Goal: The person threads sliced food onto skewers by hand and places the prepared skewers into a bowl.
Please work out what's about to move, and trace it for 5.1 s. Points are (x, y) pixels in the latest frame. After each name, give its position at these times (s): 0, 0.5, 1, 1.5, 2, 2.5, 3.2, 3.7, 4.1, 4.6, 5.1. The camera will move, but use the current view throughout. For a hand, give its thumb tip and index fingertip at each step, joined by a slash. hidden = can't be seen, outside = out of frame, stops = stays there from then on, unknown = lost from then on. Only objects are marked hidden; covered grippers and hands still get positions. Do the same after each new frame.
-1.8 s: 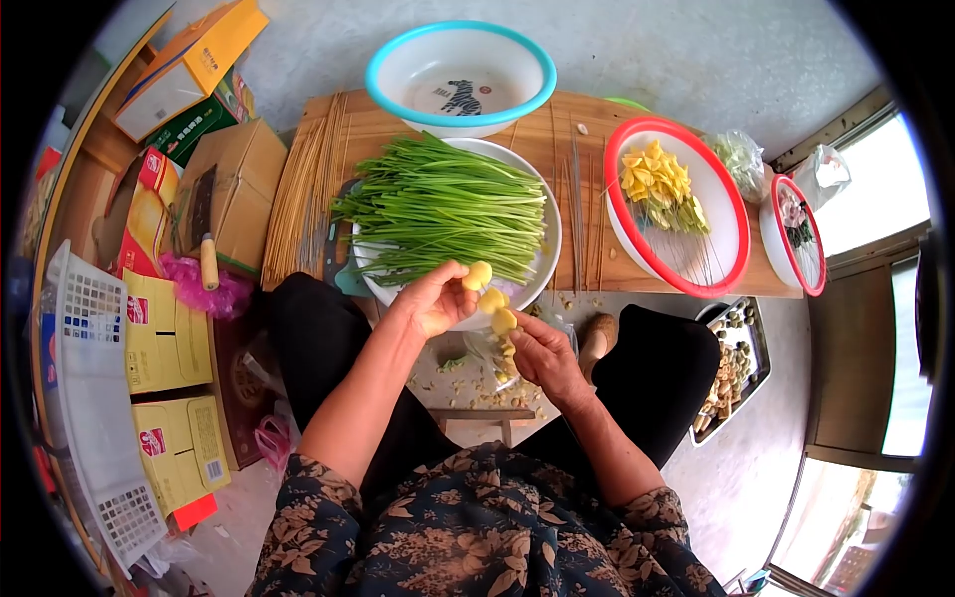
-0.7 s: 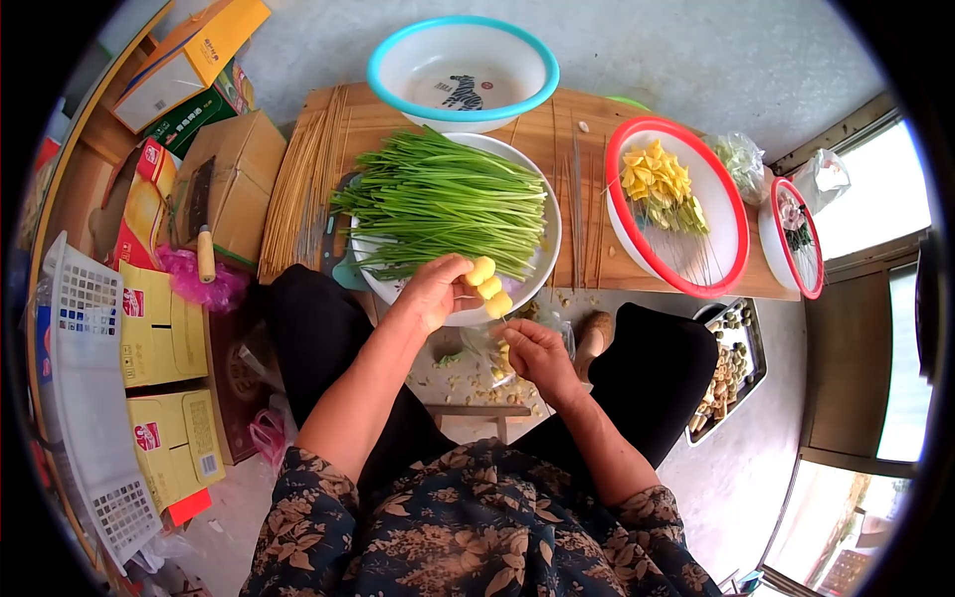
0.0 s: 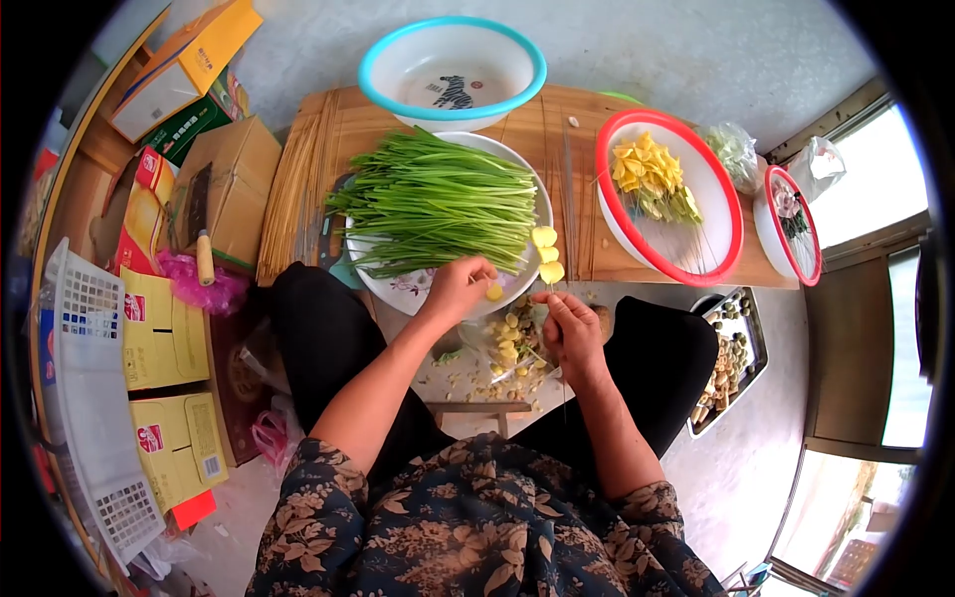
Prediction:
metal skewer with potato slices: (552, 287) (553, 293) (524, 305) (508, 310) (514, 303) (507, 298) (504, 302) (507, 304) (503, 305) (508, 305) (513, 306)
round yellow potato slice: (494, 293) (496, 291) (481, 261) (471, 260) (502, 262) (489, 257) (481, 258) (486, 262) (486, 263) (463, 272) (463, 272)
left hand: (487, 281)/(490, 274) (490, 296)/(497, 282) (469, 260)/(475, 253) (466, 258)/(467, 246) (491, 262)/(497, 270) (501, 284)/(503, 261) (493, 268)/(498, 255) (500, 273)/(504, 265) (484, 257)/(494, 262) (495, 265)/(502, 269) (500, 272)/(508, 275)
right hand: (551, 300)/(535, 301) (556, 309)/(541, 312) (532, 325)/(518, 330) (519, 333)/(506, 339) (521, 320)/(508, 327) (515, 315)/(500, 322) (510, 316)/(498, 325) (512, 317)/(500, 327) (508, 321)/(496, 329) (513, 321)/(503, 323) (512, 314)/(507, 319)

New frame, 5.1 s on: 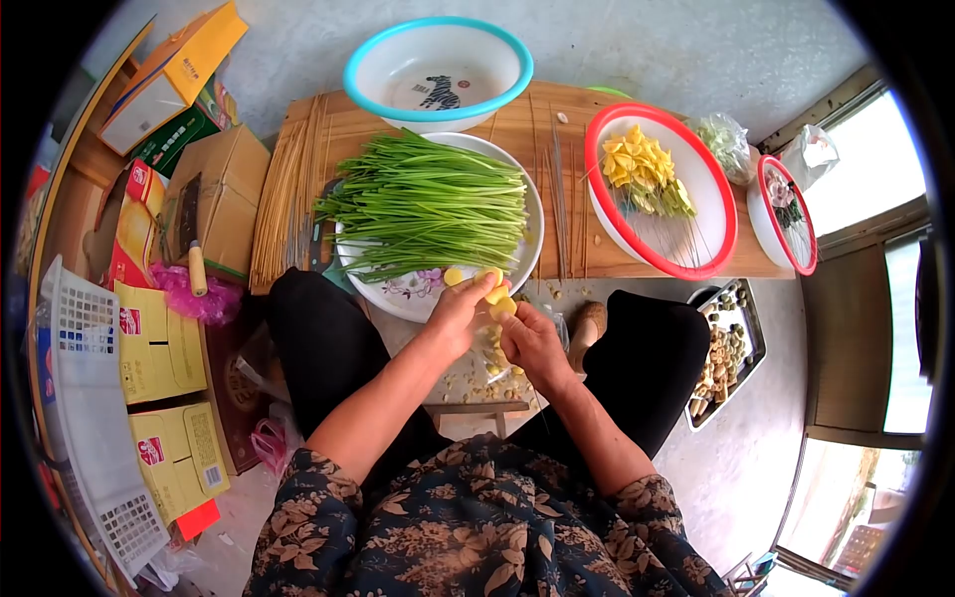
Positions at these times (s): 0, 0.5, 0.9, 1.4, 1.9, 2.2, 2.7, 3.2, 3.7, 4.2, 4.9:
round yellow potato slice: (454, 276) (455, 276) (462, 276) (463, 266) stops
left hand: (491, 274)/(499, 275) (453, 281)/(453, 267) (460, 276)/(456, 268) (457, 266)/(457, 262) (462, 265)/(462, 261) (467, 267)/(467, 264) (466, 264)/(467, 260) (463, 262)/(464, 259) (457, 260)/(462, 263) stops
right hand: (504, 315)/(499, 320) (516, 318)/(512, 328) (512, 329)/(510, 342) (504, 332)/(506, 346) (504, 330)/(507, 346) (504, 332)/(507, 343) (506, 333)/(504, 336) (505, 329)/(504, 338) (510, 329)/(504, 336) (511, 335)/(509, 343) (510, 332)/(501, 336)

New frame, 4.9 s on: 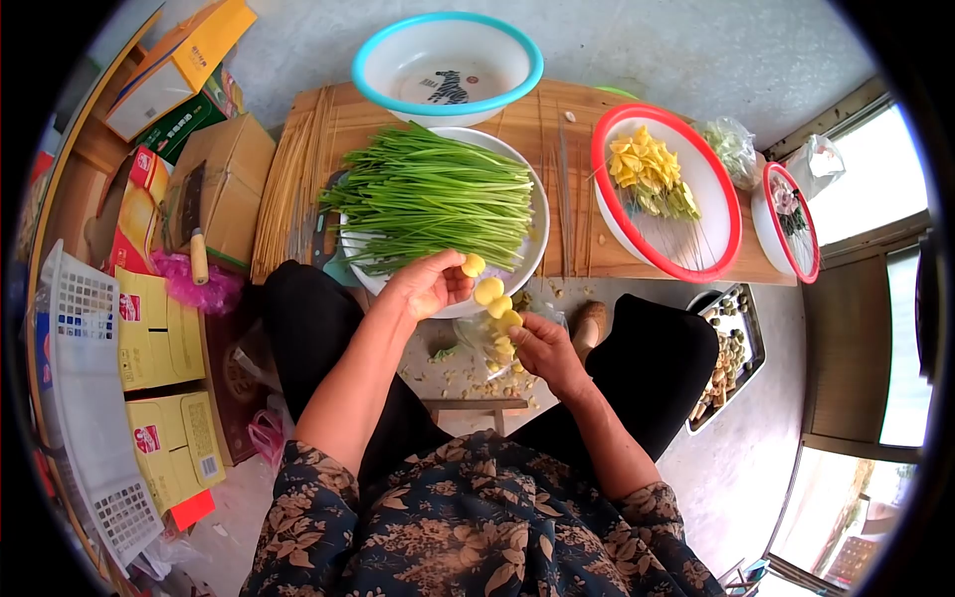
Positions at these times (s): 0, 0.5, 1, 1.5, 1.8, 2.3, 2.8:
metal skewer with potato slices: (503, 310) (503, 300) (482, 265) (609, 183) (688, 149) (670, 172) (695, 173)
round yellow potato slice: (473, 266) (480, 256) (445, 222) (575, 125) (674, 104) hidden hidden
left hand: (462, 258)/(466, 261) (480, 266)/(485, 263) (447, 237)/(450, 231) (452, 240)/(460, 238) (465, 247)/(474, 245) (462, 253)/(471, 252) (459, 248)/(470, 264)
right hand: (513, 329)/(504, 332) (510, 317)/(502, 321) (521, 318)/(516, 314) (632, 259)/(624, 258) (700, 202)/(691, 198) (683, 184)/(680, 185) (668, 203)/(672, 185)

